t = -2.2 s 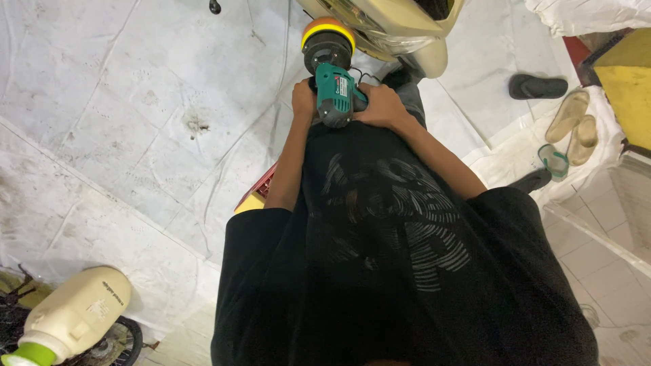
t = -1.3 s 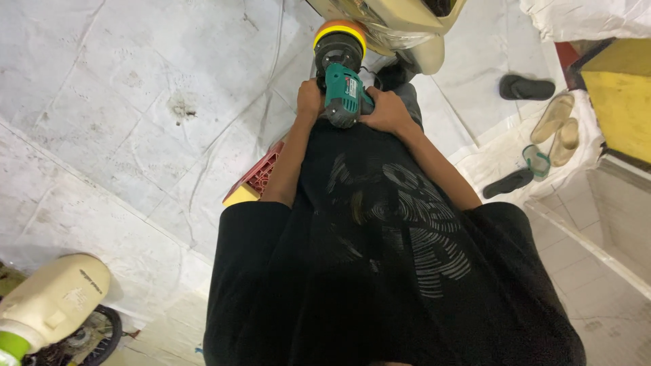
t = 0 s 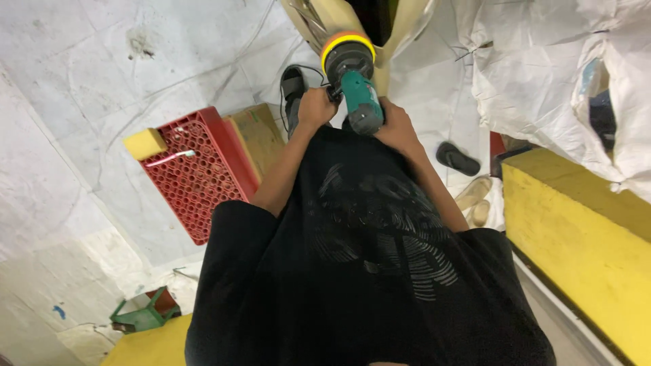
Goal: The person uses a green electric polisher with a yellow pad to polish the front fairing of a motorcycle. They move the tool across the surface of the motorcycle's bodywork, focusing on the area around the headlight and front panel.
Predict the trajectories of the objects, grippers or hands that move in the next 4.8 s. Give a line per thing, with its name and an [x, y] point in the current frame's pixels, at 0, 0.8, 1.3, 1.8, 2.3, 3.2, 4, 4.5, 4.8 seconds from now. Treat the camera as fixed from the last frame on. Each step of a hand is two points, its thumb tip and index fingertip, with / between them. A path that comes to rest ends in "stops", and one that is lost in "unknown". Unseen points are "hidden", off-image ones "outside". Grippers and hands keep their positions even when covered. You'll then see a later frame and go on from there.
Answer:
green electric polisher with yellow pad: [355, 81] [361, 91] [354, 76] [351, 69] [362, 67] [374, 50] [380, 44] [372, 49] [365, 53]
left hand: [341, 97]/[331, 96] [340, 112]/[336, 107] [352, 104]/[347, 102] [357, 97]/[349, 96] [369, 87]/[360, 74] [373, 80]/[362, 81] [365, 80]/[355, 80] [368, 89]/[359, 79] [264, 100]/[266, 109]
right hand: [366, 124]/[373, 100] [360, 127]/[381, 98] [362, 108]/[377, 75] [371, 97]/[365, 54] [373, 100]/[358, 52] [382, 88]/[395, 33] [410, 83]/[414, 65] [393, 85]/[399, 70] [387, 86]/[388, 68]

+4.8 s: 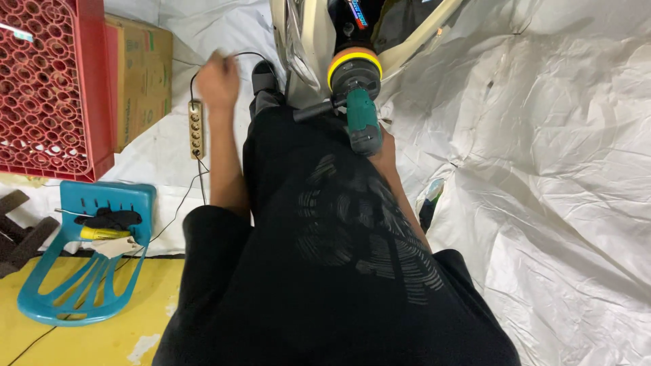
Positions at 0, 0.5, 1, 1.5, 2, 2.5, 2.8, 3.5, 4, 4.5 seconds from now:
green electric polisher with yellow pad: [359, 99] [347, 96] [337, 98] [330, 103] [334, 101] [344, 95] [353, 103] [348, 106] [338, 114] [357, 124]
left hand: [235, 56]/[227, 64] [248, 85]/[244, 85] [295, 122]/[297, 105] [311, 119]/[311, 102] [316, 118]/[316, 104] [332, 113]/[341, 92] [339, 118]/[346, 82] [331, 121]/[344, 98] [322, 120]/[336, 91] [316, 120]/[315, 113]
right hand: [361, 135]/[366, 121] [348, 139]/[357, 116] [336, 139]/[347, 120] [342, 152]/[341, 128] [367, 148]/[361, 106] [185, 189]/[172, 166] [169, 202]/[180, 197] [141, 179]/[150, 172] [374, 143]/[385, 100] [352, 127]/[362, 105]

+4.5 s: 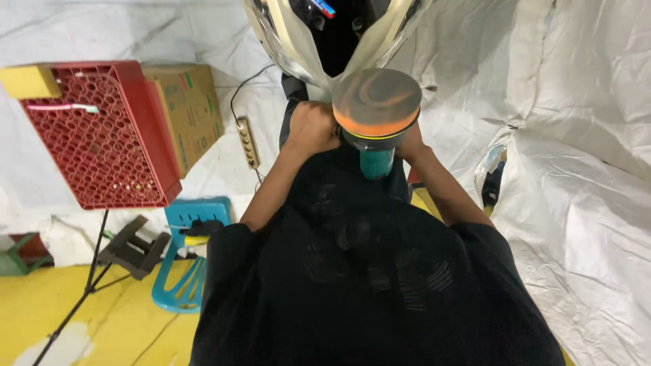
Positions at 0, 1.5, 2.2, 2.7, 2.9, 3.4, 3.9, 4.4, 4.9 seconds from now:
green electric polisher with yellow pad: [376, 124] [354, 90] [357, 92] [354, 91] [354, 89] [350, 85] [350, 84] [346, 85] [341, 87]
left hand: [332, 133]/[329, 127] [338, 114]/[315, 51] [334, 105]/[317, 63] [334, 103]/[317, 65] [334, 102]/[320, 67] [336, 116]/[328, 103] [330, 110]/[322, 103] [331, 105]/[323, 92] [328, 105]/[322, 96]
right hand: [373, 128]/[379, 100] [362, 129]/[366, 112] [363, 131]/[367, 114] [361, 130]/[364, 113] [361, 129]/[366, 111] [357, 128]/[363, 110] [356, 128]/[363, 107] [356, 124]/[367, 113] [351, 127]/[365, 113]

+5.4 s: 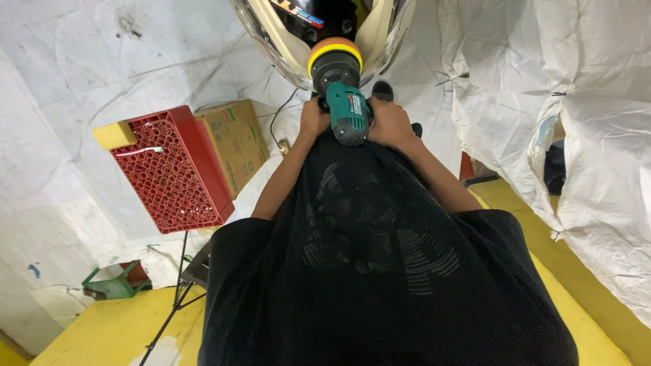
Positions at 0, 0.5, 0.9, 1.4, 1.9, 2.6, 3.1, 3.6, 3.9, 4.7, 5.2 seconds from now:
green electric polisher with yellow pad: [341, 90] [356, 83] [358, 80] [360, 79] [362, 80] [363, 84] [364, 81] stops
left hand: [339, 108]/[332, 102] [355, 99]/[346, 94] [353, 100]/[344, 98] [353, 102]/[346, 100] [354, 99]/[349, 92] [356, 102]/[349, 97] [351, 101]/[345, 95] stops
right hand: [362, 125]/[370, 107] [383, 117]/[388, 96] [393, 111]/[390, 73] [394, 110]/[379, 67] [387, 112]/[372, 74] [382, 121]/[369, 82] [374, 119]/[371, 77] [373, 117]/[374, 76] [377, 113]/[386, 69] [374, 114]/[387, 76] [376, 114]/[385, 84]

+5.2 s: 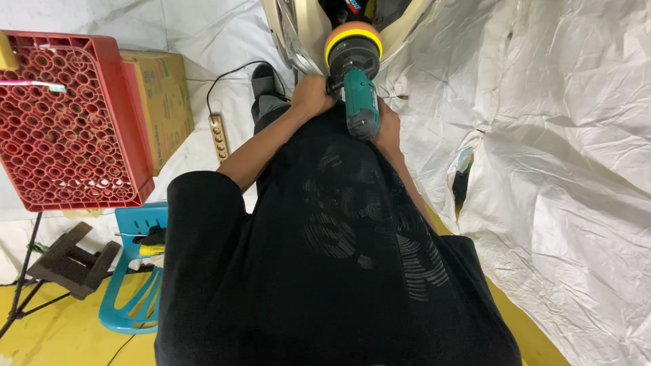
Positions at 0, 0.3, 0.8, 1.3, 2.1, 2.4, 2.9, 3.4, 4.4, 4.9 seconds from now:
left hand: [333, 95]/[327, 91] [331, 95]/[323, 89] [332, 94]/[325, 92] [335, 92]/[325, 90] [332, 94]/[326, 89] [333, 92]/[326, 89] [332, 93]/[327, 90] [329, 93]/[329, 80] [338, 96]/[332, 92] [346, 94]/[340, 90]
right hand: [358, 116]/[373, 90] [363, 115]/[371, 102] [363, 113]/[371, 104] [360, 115]/[374, 101] [358, 115]/[371, 97] [358, 117]/[370, 103] [354, 119]/[364, 110] [351, 121]/[364, 114] [367, 119]/[377, 113] [374, 117]/[384, 110]

